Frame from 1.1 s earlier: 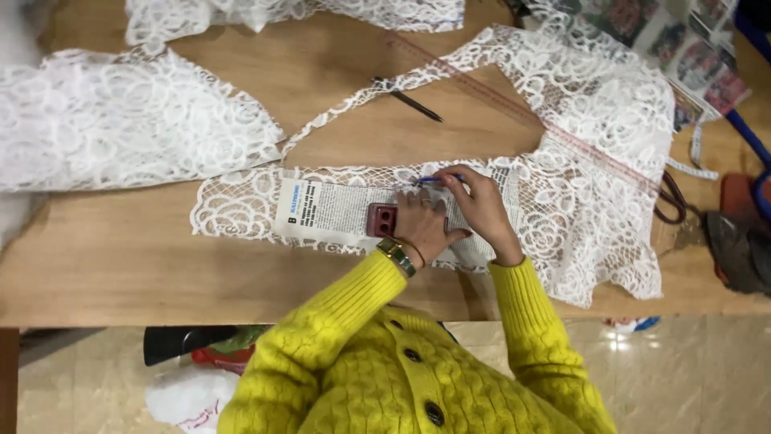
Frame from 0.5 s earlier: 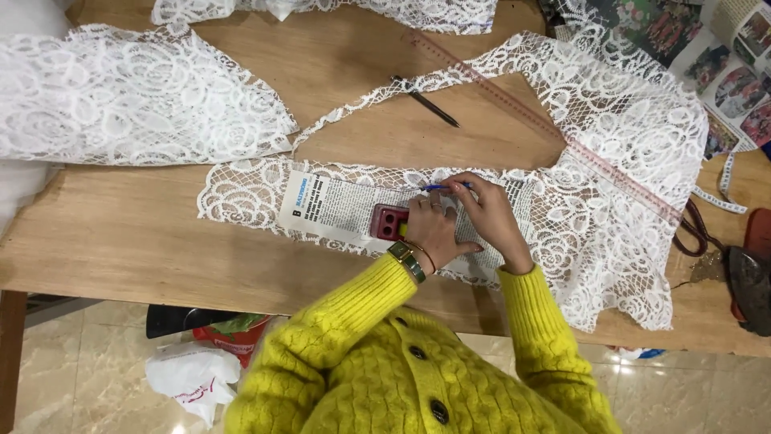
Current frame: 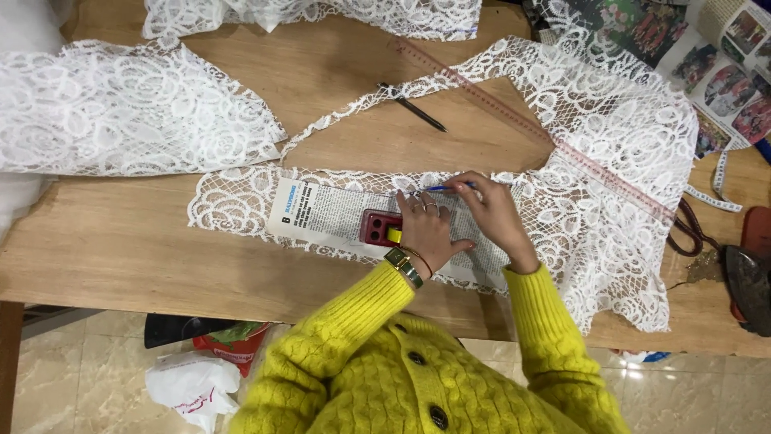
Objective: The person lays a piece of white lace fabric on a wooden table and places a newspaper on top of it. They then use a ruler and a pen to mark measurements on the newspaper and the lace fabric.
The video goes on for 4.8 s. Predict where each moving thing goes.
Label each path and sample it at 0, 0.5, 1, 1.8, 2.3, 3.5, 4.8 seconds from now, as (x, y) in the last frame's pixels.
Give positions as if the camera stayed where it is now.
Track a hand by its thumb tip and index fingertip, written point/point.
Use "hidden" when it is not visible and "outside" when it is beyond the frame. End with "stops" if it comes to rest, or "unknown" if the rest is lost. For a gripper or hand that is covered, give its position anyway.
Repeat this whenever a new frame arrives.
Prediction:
blue pen: (451, 187) (469, 180) (480, 176) (502, 177) (563, 262) (535, 269) (532, 277)
left hand: (475, 246)/(439, 211) (478, 244)/(445, 207) (488, 244)/(457, 206) (483, 245)/(459, 206) (499, 258)/(513, 246) (498, 269)/(517, 243) (498, 269)/(518, 242)
right hand: (455, 187)/(446, 184) (472, 179)/(463, 177) (479, 175)/(470, 172) (511, 179)/(499, 174) (577, 263)/(561, 254) (535, 277)/(531, 263) (531, 286)/(529, 274)

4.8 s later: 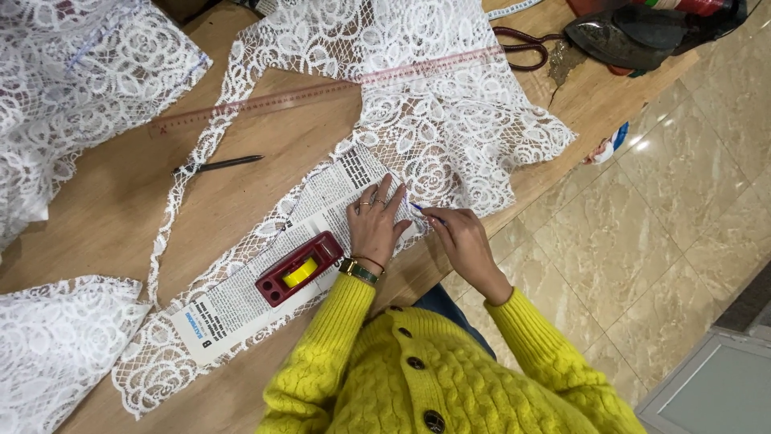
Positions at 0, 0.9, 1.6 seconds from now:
blue pen: (426, 213) (432, 229) (441, 243)
right hand: (430, 221)/(423, 212) (435, 233)/(426, 225) (445, 249)/(437, 240)

